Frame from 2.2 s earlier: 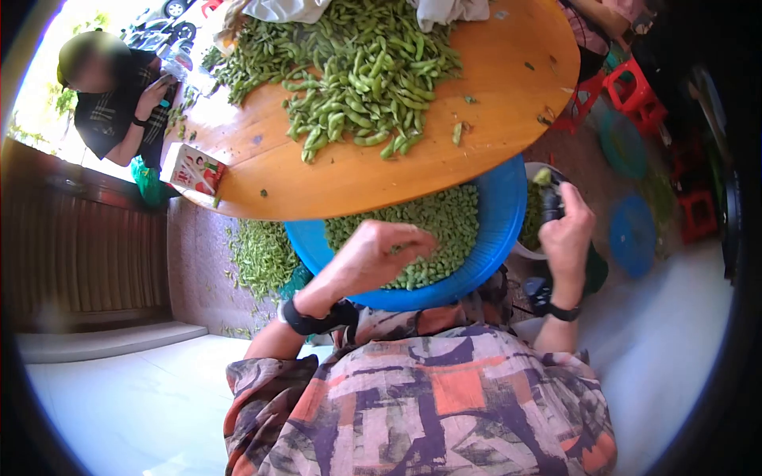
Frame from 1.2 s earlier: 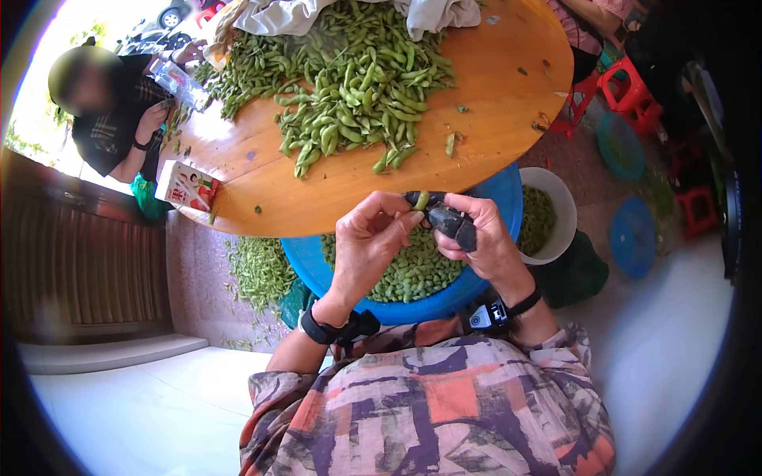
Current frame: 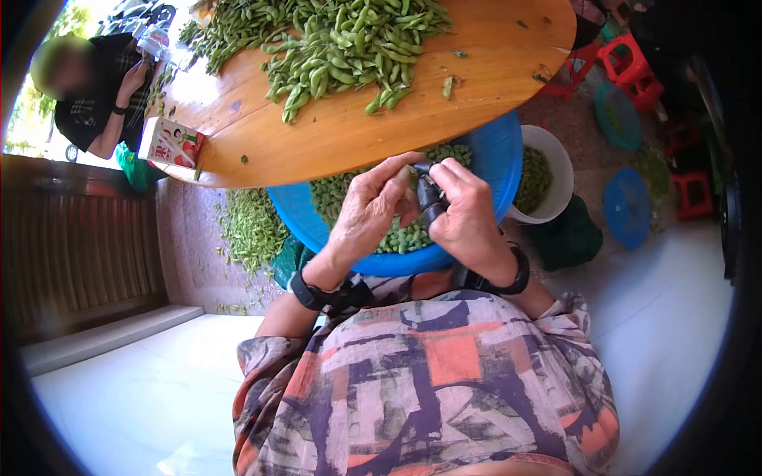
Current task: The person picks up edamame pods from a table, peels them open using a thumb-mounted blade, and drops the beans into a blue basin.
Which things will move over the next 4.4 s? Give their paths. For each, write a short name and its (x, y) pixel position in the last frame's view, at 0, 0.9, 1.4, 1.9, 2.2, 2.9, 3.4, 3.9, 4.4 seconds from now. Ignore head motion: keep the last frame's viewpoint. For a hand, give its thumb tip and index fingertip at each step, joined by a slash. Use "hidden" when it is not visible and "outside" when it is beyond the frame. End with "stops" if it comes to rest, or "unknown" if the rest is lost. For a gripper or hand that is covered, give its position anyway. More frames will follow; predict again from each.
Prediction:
green edamame pod: (414, 174) (407, 182) (403, 176) (411, 178) (448, 170) hidden hidden hidden hidden
green edamame pod: hidden hidden hidden hidden hidden hidden (428, 154) (429, 183) (412, 177)
left hand: (406, 170)/(425, 159) (402, 193)/(412, 163) (408, 184)/(416, 190) (404, 191)/(420, 196) (413, 201)/(426, 192) (365, 103)/(363, 93) (422, 166)/(409, 162) (420, 191)/(416, 166) (403, 188)/(417, 163)
right hand: (435, 201)/(427, 177) (428, 203)/(424, 178) (431, 202)/(423, 180) (431, 195)/(424, 176) (446, 181)/(444, 170) (537, 165)/(534, 142) (459, 165)/(439, 180) (449, 198)/(433, 199) (435, 203)/(428, 188)

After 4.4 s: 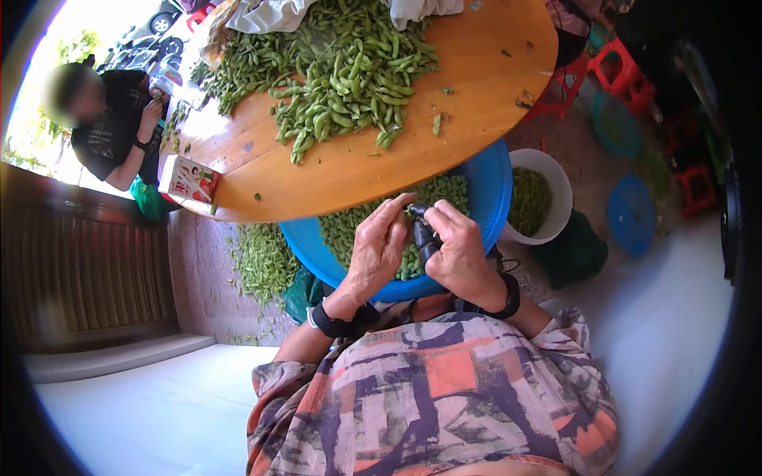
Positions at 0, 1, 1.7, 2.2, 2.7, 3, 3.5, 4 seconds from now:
green edamame pod: (389, 137) (389, 137) (419, 166) (420, 208) (425, 215) (427, 215) (426, 219) (416, 213)
left hand: (399, 220)/(411, 196) (391, 188)/(400, 174) (410, 174)/(407, 172) (416, 217)/(414, 218) (423, 224)/(418, 226) (424, 225)/(418, 225) (428, 228)/(426, 231) (413, 213)/(421, 228)
right hand: (429, 232)/(421, 218) (562, 203)/(563, 186) (459, 189)/(446, 179) (443, 211)/(430, 216) (444, 218)/(439, 223) (447, 219)/(442, 222) (442, 221)/(430, 218) (430, 232)/(426, 219)

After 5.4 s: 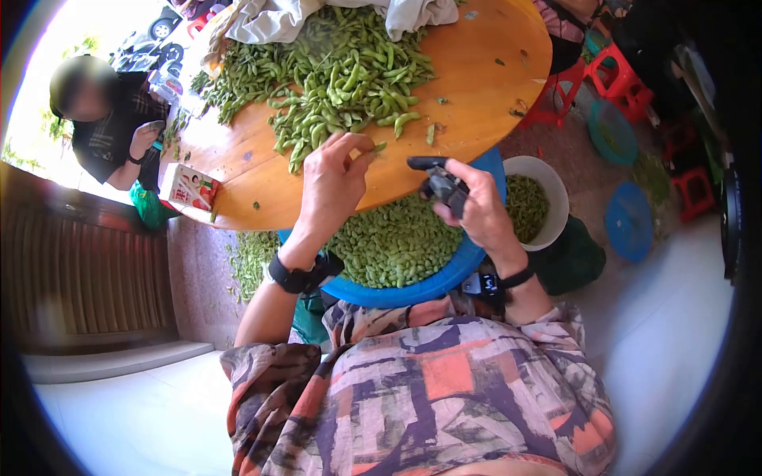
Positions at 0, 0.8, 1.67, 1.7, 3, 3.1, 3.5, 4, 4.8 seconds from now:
green edamame pod: (377, 148) (407, 217) (411, 235) (411, 235) (406, 220) (407, 220) (407, 219) (408, 219) hidden
left hand: (367, 153)/(368, 144) (399, 220)/(404, 216) (400, 233)/(402, 225) (401, 234)/(403, 227) (396, 222)/(406, 216) (398, 223)/(409, 221) (403, 224)/(409, 229) (411, 225)/(421, 237) (367, 237)/(373, 233)
right hand: (444, 190)/(417, 166) (438, 216)/(412, 214) (442, 226)/(422, 236) (440, 225)/(421, 236) (424, 230)/(414, 224) (424, 231)/(414, 227) (431, 227)/(417, 208) (439, 216)/(421, 208) (567, 197)/(569, 185)

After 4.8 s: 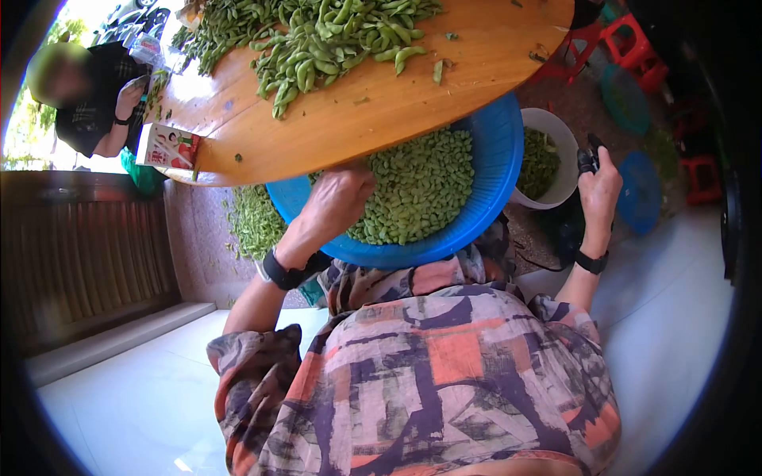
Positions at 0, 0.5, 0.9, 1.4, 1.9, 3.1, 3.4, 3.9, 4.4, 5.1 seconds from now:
curved green edamame pod: (407, 55) (407, 55) (407, 55) (407, 55) hidden (415, 146) (410, 182) (416, 171) (401, 171) (418, 176)
left hand: (364, 188)/(372, 183) (385, 182)/(390, 177) (309, 227)/(310, 216) (228, 221)/(223, 215) (411, 59)/(405, 47) (404, 161)/(388, 153) (389, 177)/(397, 159) (412, 179)/(409, 154) (401, 178)/(408, 158) (415, 186)/(419, 181)
right hand: (589, 158)/(592, 145) (573, 176)/(573, 157) (576, 181)/(576, 160) (580, 173)/(579, 159) (579, 170)/(574, 146) (435, 162)/(422, 168) (437, 177)/(426, 186) (447, 192)/(434, 176) (428, 190)/(419, 170) (433, 171)/(430, 170)

